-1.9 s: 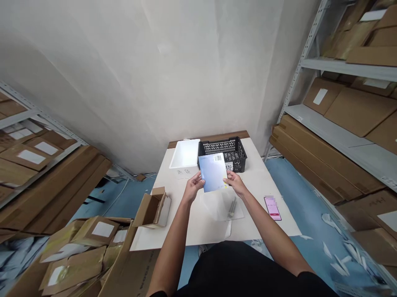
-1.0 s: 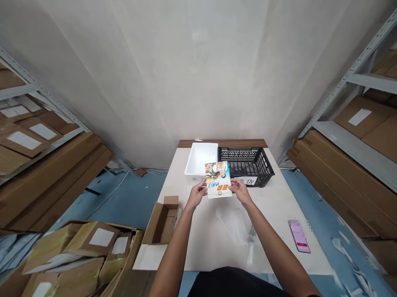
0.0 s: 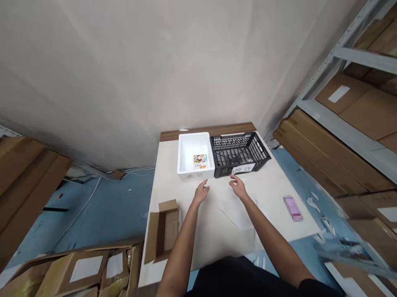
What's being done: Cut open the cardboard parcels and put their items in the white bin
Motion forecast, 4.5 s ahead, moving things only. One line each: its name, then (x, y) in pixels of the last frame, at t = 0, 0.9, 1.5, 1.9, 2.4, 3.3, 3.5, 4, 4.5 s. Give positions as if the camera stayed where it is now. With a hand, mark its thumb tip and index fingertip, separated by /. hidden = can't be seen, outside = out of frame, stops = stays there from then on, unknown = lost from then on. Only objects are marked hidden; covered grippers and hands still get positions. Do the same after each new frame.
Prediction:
clear plastic bag: (238, 214) (246, 215) (220, 214) (183, 215) (196, 227) (274, 210) (307, 220) (375, 262) hidden
open cardboard box: (163, 231) (163, 231) (163, 231) (172, 227) (202, 218) (256, 191) (276, 199) (296, 255) (296, 255)
left hand: (210, 186)/(207, 180) (247, 229)/(241, 218) (222, 235)/(222, 223) (170, 252)/(168, 241) (197, 255)/(192, 251) (265, 231)/(266, 228) (298, 238)/(299, 236) (356, 265)/(368, 262) (311, 232)/(317, 224)
right hand: (230, 182)/(229, 175) (259, 224)/(257, 219) (223, 223)/(222, 221) (187, 227)/(182, 224) (194, 249)/(193, 244) (282, 237)/(281, 234) (318, 251)/(316, 246) (384, 293)/(390, 279) (335, 237)/(335, 223)

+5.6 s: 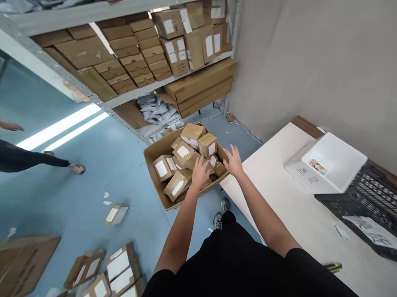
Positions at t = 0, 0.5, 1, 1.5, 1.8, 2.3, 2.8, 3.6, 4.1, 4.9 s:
small taped cardboard parcel: (208, 145) (207, 141) (203, 146) (213, 141) (242, 151) (307, 212) (305, 223) (310, 218) (303, 213) (301, 215)
black and yellow utility knife: (333, 268) (333, 268) (333, 268) (333, 268) (333, 268) (333, 268) (333, 268) (333, 268) (324, 257) (321, 232)
left hand: (208, 170)/(210, 161) (208, 151)/(205, 142) (204, 152)/(200, 144) (210, 149)/(209, 140) (237, 161)/(239, 150) (316, 217)/(314, 201) (314, 225)/(301, 216) (309, 242)/(317, 232) (306, 226)/(313, 208) (300, 225)/(311, 209)
right hand: (225, 160)/(224, 149) (213, 141)/(210, 133) (211, 148)/(209, 137) (220, 148)/(220, 135) (248, 164)/(254, 151) (311, 230)/(325, 221) (330, 242)/(335, 232) (312, 245)/(319, 232) (354, 269)/(367, 262) (333, 240)/(336, 239)

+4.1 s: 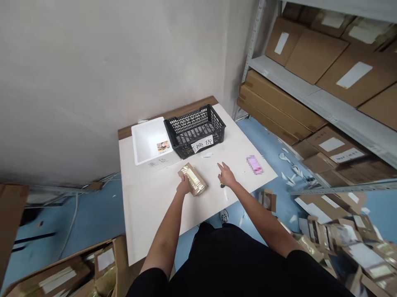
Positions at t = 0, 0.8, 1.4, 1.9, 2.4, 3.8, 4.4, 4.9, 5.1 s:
small taped cardboard parcel: (193, 179) (194, 179) (190, 179) (191, 180) (192, 181) (203, 178) stops
black and yellow utility knife: (221, 180) (213, 168) (197, 172) (204, 181) (214, 191) (221, 175) (224, 180) (227, 176) (219, 176)
left hand: (194, 190)/(187, 174) (196, 192)/(189, 175) (193, 194)/(188, 175) (193, 192)/(188, 175) (194, 192)/(189, 175) (211, 181)/(206, 172) unknown
right hand: (219, 175)/(217, 164) (209, 171)/(211, 167) (190, 184)/(190, 172) (198, 192)/(196, 182) (209, 201)/(205, 193) (223, 176)/(221, 172) (225, 181)/(222, 178) (225, 178)/(225, 173) (214, 179)/(220, 173)

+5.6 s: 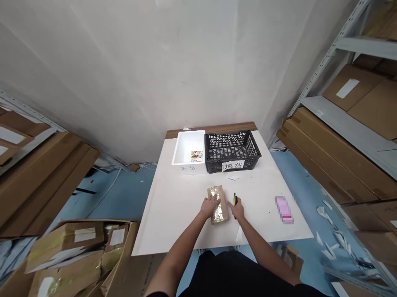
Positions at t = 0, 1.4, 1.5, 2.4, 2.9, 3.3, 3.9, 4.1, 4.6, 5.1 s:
small taped cardboard parcel: (218, 204) (197, 206) (197, 206) (197, 207) (197, 207) (197, 207) (203, 206) (203, 205) (186, 203) (193, 204)
black and yellow utility knife: (235, 202) (221, 209) (220, 208) (216, 213) (218, 220) (220, 230) (214, 213) (214, 210) (206, 222) (204, 218)
left hand: (212, 210)/(218, 200) (199, 213)/(198, 202) (199, 214)/(198, 202) (199, 214)/(199, 203) (199, 214)/(198, 202) (197, 212)/(198, 202) (197, 217)/(198, 206) (200, 218)/(200, 208) (178, 214)/(176, 206) (187, 215)/(189, 209)
right hand: (227, 203)/(235, 198) (217, 206)/(219, 211) (217, 205)/(218, 210) (210, 214)/(213, 213) (214, 218)/(215, 220) (217, 223)/(218, 228) (212, 201)/(216, 207) (211, 200)/(214, 205) (203, 210)/(206, 215) (200, 208)/(202, 210)

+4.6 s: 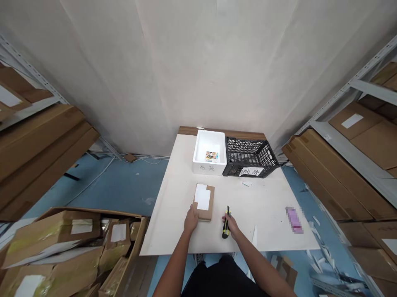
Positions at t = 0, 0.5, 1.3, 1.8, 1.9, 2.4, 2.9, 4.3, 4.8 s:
small taped cardboard parcel: (203, 201) (214, 203) (211, 206) (213, 208) (212, 207) (213, 207) (215, 206) stops
black and yellow utility knife: (226, 223) (228, 219) (225, 215) (211, 193) (211, 192) (220, 213) (235, 227) (241, 220) (240, 227)
left hand: (196, 212)/(192, 204) (206, 215)/(205, 208) (206, 217)/(207, 195) (211, 218)/(209, 196) (211, 218)/(208, 196) (212, 218)/(208, 196) (214, 217)/(209, 196) (218, 210)/(218, 200) (217, 210)/(218, 199)
right hand: (225, 210)/(225, 216) (226, 208)/(224, 210) (223, 210)/(223, 207) (210, 196)/(211, 194) (211, 197)/(212, 195) (219, 217)/(219, 215) (231, 223)/(232, 224) (235, 206)/(237, 214) (235, 211)/(237, 220)

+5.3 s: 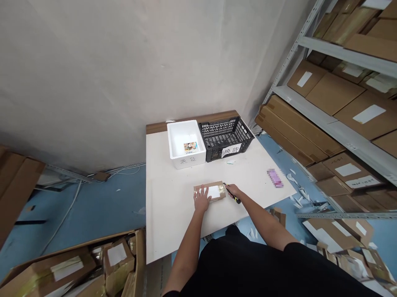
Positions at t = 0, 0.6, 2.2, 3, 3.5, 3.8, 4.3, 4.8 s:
small taped cardboard parcel: (210, 192) (209, 192) (207, 194) (209, 195) (201, 195) (202, 195) (203, 196) (204, 193)
black and yellow utility knife: (233, 194) (232, 203) (225, 200) (229, 196) (228, 196) (225, 195) (229, 203) (241, 199)
left hand: (210, 196)/(208, 187) (209, 196)/(208, 187) (207, 198)/(201, 186) (209, 203)/(212, 193) (211, 201)/(207, 189) (212, 200)/(207, 189) (213, 200)/(208, 189) (205, 194)/(199, 185)
right hand: (224, 185)/(228, 191) (222, 195)/(228, 200) (216, 192)/(222, 195) (220, 197)/(226, 194) (222, 188)/(224, 194) (218, 188)/(221, 194) (219, 195)/(225, 201) (238, 196)/(239, 194)

